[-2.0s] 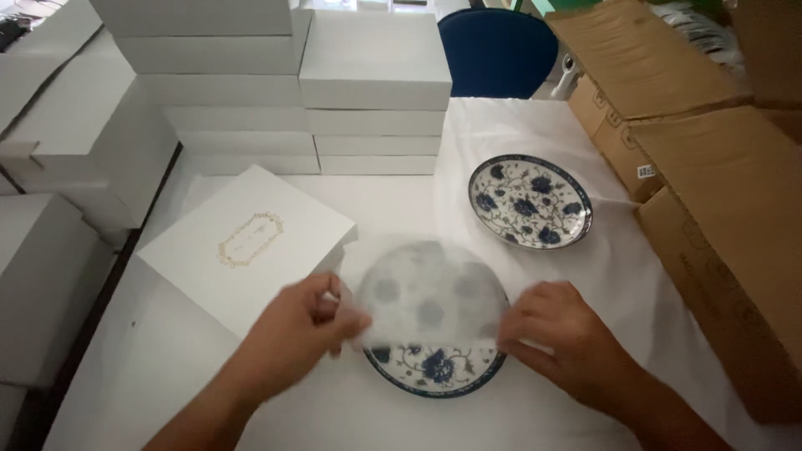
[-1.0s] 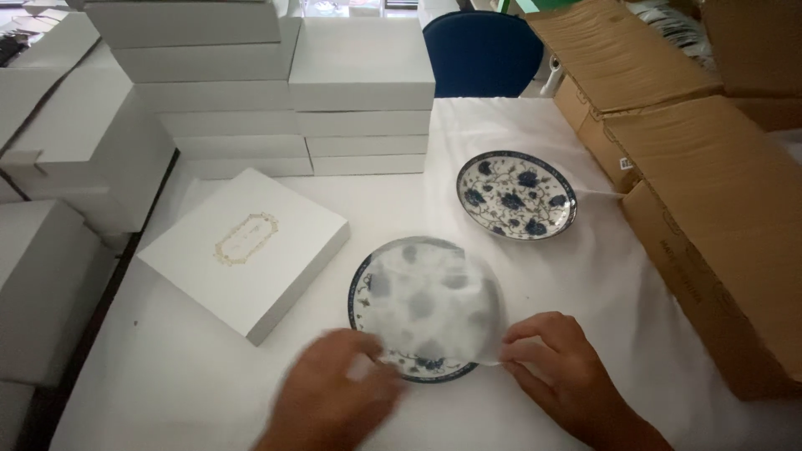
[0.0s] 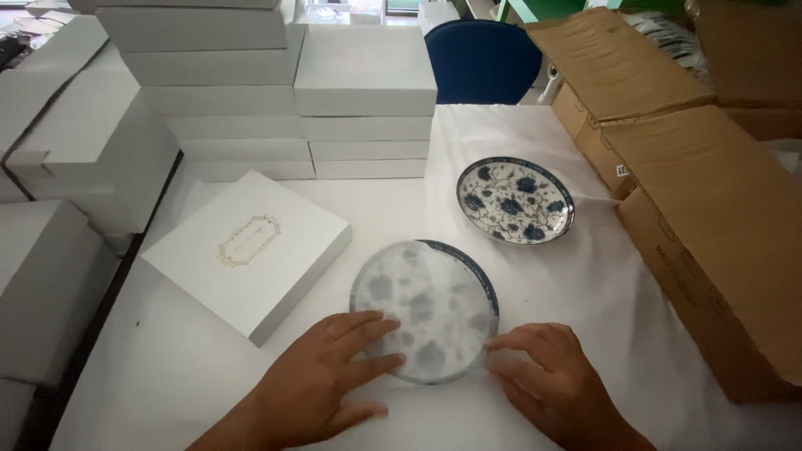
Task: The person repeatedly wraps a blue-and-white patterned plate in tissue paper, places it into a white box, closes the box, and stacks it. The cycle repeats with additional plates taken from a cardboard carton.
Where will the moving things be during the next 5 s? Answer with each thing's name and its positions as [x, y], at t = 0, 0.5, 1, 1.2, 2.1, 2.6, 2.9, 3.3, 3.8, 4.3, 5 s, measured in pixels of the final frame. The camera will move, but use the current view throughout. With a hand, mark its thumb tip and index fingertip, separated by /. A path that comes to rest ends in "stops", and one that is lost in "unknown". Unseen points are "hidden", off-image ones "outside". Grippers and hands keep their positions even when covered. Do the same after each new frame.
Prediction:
translucent tissue paper sheet: [420, 312] [431, 313] [431, 308] [436, 306] [431, 307] [430, 308] [428, 305] [417, 306] [420, 309] [416, 319] [416, 319]
blue-and-white floral plate: [515, 200] [515, 200] [515, 200] [515, 200] [515, 200] [515, 200] [515, 200] [515, 200] [515, 200] [514, 199] [468, 243]
left hand: [391, 411]/[402, 361] [422, 343]/[400, 262] [422, 357]/[394, 266] [420, 361]/[398, 267] [417, 361]/[376, 263] [413, 363]/[369, 258] [389, 321]/[377, 254] [408, 376]/[365, 260] [411, 379]/[369, 258] [412, 385]/[369, 257] [404, 409]/[368, 260]
right hand: [498, 373]/[494, 368] [430, 291]/[469, 295] [455, 270]/[473, 257] [467, 263]/[478, 251] [484, 239]/[482, 228] [485, 223]/[488, 218] [443, 288]/[442, 253] [451, 360]/[472, 262] [461, 372]/[482, 270] [570, 222]/[557, 224] [538, 246]/[522, 229]

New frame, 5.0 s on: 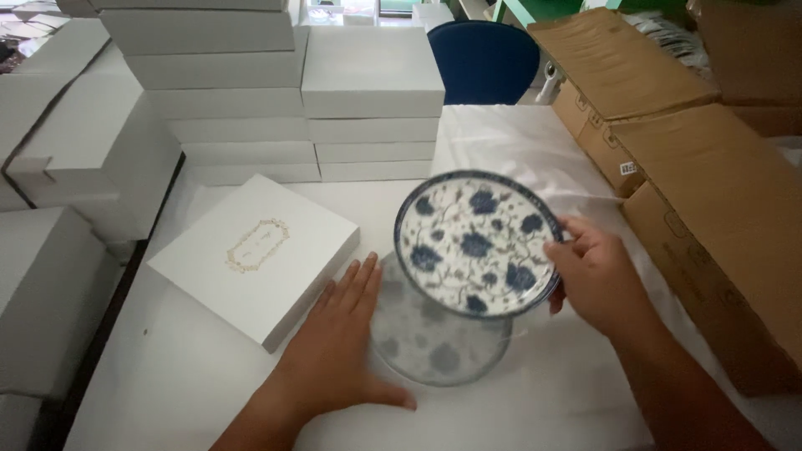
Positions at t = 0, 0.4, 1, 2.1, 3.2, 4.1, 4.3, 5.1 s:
blue-and-white floral plate: [479, 244] [471, 271] [448, 308] [443, 314] [527, 216] [521, 220] stops
white box with gold emblem: [256, 253] [256, 253] [256, 253] [256, 253] [256, 253] [335, 288] [413, 285] [419, 320]
left hand: [417, 413]/[377, 263] [407, 416]/[390, 369] [413, 384]/[393, 398] [396, 325]/[370, 255] [286, 266]/[276, 286] [255, 323]/[261, 284] [349, 306]/[327, 261] [402, 338]/[354, 280]
right hand: [548, 246]/[530, 230] [541, 266]/[524, 247] [515, 298]/[501, 266] [485, 301]/[476, 297] [559, 234]/[564, 249] [394, 323]/[410, 248] [463, 317]/[488, 262] [467, 339]/[446, 284]

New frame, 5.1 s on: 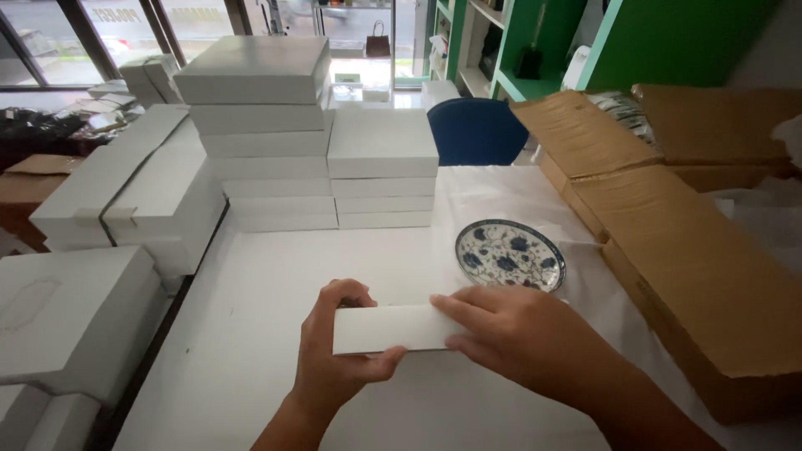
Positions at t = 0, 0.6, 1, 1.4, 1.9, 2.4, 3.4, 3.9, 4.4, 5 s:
blue-and-white floral plate: [510, 258] [510, 258] [510, 258] [510, 258] [510, 258] [510, 258] [510, 258] [511, 255] [521, 292] [503, 329]
white box with gold emblem: [414, 328] [406, 359] [390, 377] [381, 372] [398, 376] [410, 382] [386, 360] [390, 326] [366, 294] [373, 306]
left hand: [401, 348]/[364, 299] [400, 391]/[350, 326] [377, 410]/[324, 374] [313, 377]/[307, 373] [355, 400]/[354, 391] [345, 411]/[359, 376] [278, 401]/[315, 344] [324, 405]/[338, 323] [386, 402]/[355, 325] [444, 420]/[414, 354]
right hand: [453, 348]/[435, 302] [434, 384]/[422, 343] [407, 404]/[414, 380] [430, 407]/[432, 341] [477, 331]/[482, 340] [475, 381]/[525, 303] [519, 314]/[506, 304] [543, 268]/[551, 268] [590, 310]/[591, 272] [580, 355]/[578, 316]

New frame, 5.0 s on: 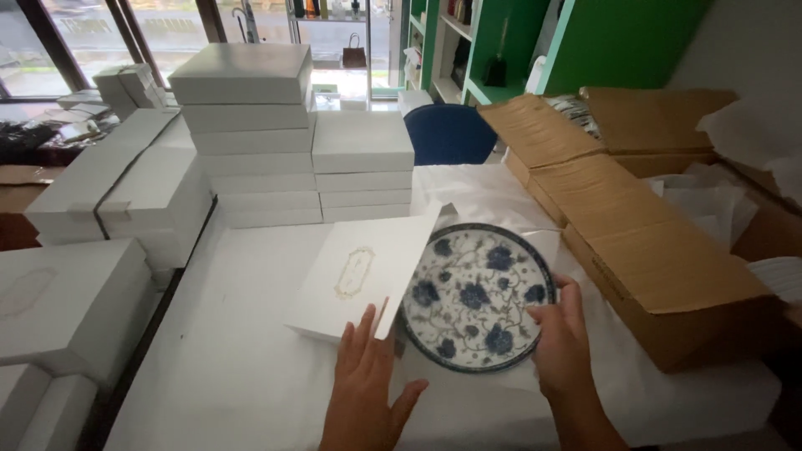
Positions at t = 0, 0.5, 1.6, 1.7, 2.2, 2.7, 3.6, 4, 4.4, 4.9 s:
white box with gold emblem: [361, 278] [391, 298] [399, 297] [400, 300] [373, 339] [397, 304] [401, 284] [401, 291] stops
left hand: [427, 378]/[399, 319] [469, 430]/[462, 390] [345, 302]/[346, 280] [345, 305]/[347, 285] [326, 324]/[354, 333] [295, 293]/[317, 266] [342, 268]/[339, 267] [334, 263]/[356, 256] [337, 262]/[351, 258] [341, 266]/[350, 258]
right hand: [541, 311]/[539, 281] [502, 302]/[504, 276] [512, 257]/[447, 261] [515, 259]/[448, 264] [419, 304]/[441, 237] [415, 314]/[426, 293] [484, 247]/[473, 255] [470, 251]/[454, 245] [475, 252]/[455, 246] [477, 255]/[453, 250]

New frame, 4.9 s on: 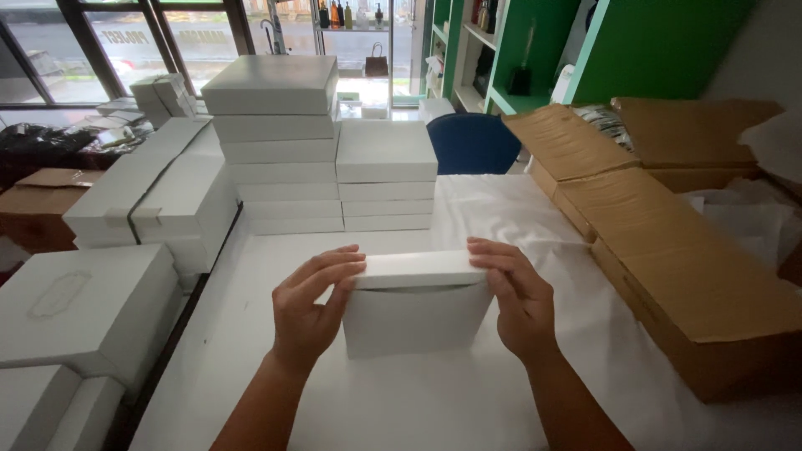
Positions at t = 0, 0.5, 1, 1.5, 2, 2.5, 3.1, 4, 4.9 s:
left hand: [356, 274]/[365, 266] [362, 287]/[362, 271] [358, 274]/[358, 267] [345, 280]/[355, 268] [344, 282]/[354, 270] [346, 280]/[356, 271] [353, 284]/[340, 269] [352, 283]/[343, 274] [357, 287]/[349, 277]
right hand: [494, 267]/[469, 261] [493, 266]/[469, 260] [493, 261]/[469, 256] [487, 262]/[469, 255] [486, 263]/[469, 257] [410, 280]/[412, 272] [352, 271]/[352, 267] [355, 268]/[354, 270] [354, 275]/[350, 267]

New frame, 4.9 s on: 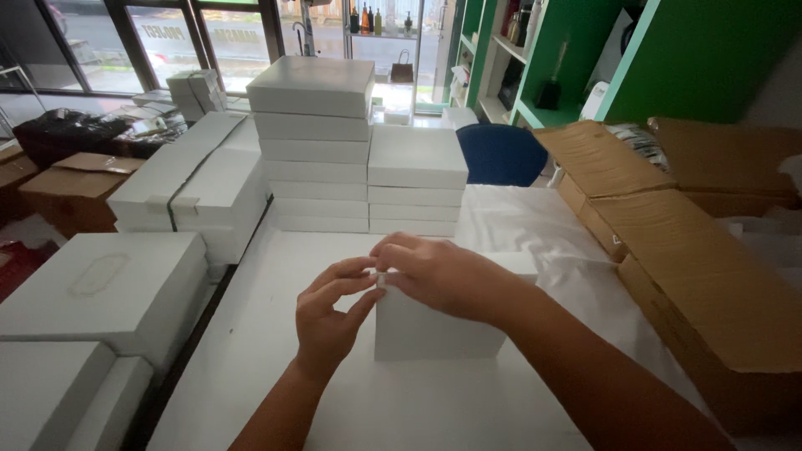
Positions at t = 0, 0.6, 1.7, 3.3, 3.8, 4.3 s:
white box with gold emblem: [447, 306] [446, 307] [444, 306] [444, 404] [473, 287] [453, 126]
left hand: [386, 289]/[379, 278] [394, 297]/[376, 271] [387, 303]/[380, 279] [372, 431]/[377, 419] [406, 299]/[435, 279] [401, 267]/[419, 275]
right hand: [385, 277]/[383, 269] [387, 288]/[386, 281] [417, 293]/[426, 287] [540, 435]/[515, 402] [541, 336]/[522, 311] [502, 124]/[504, 133]

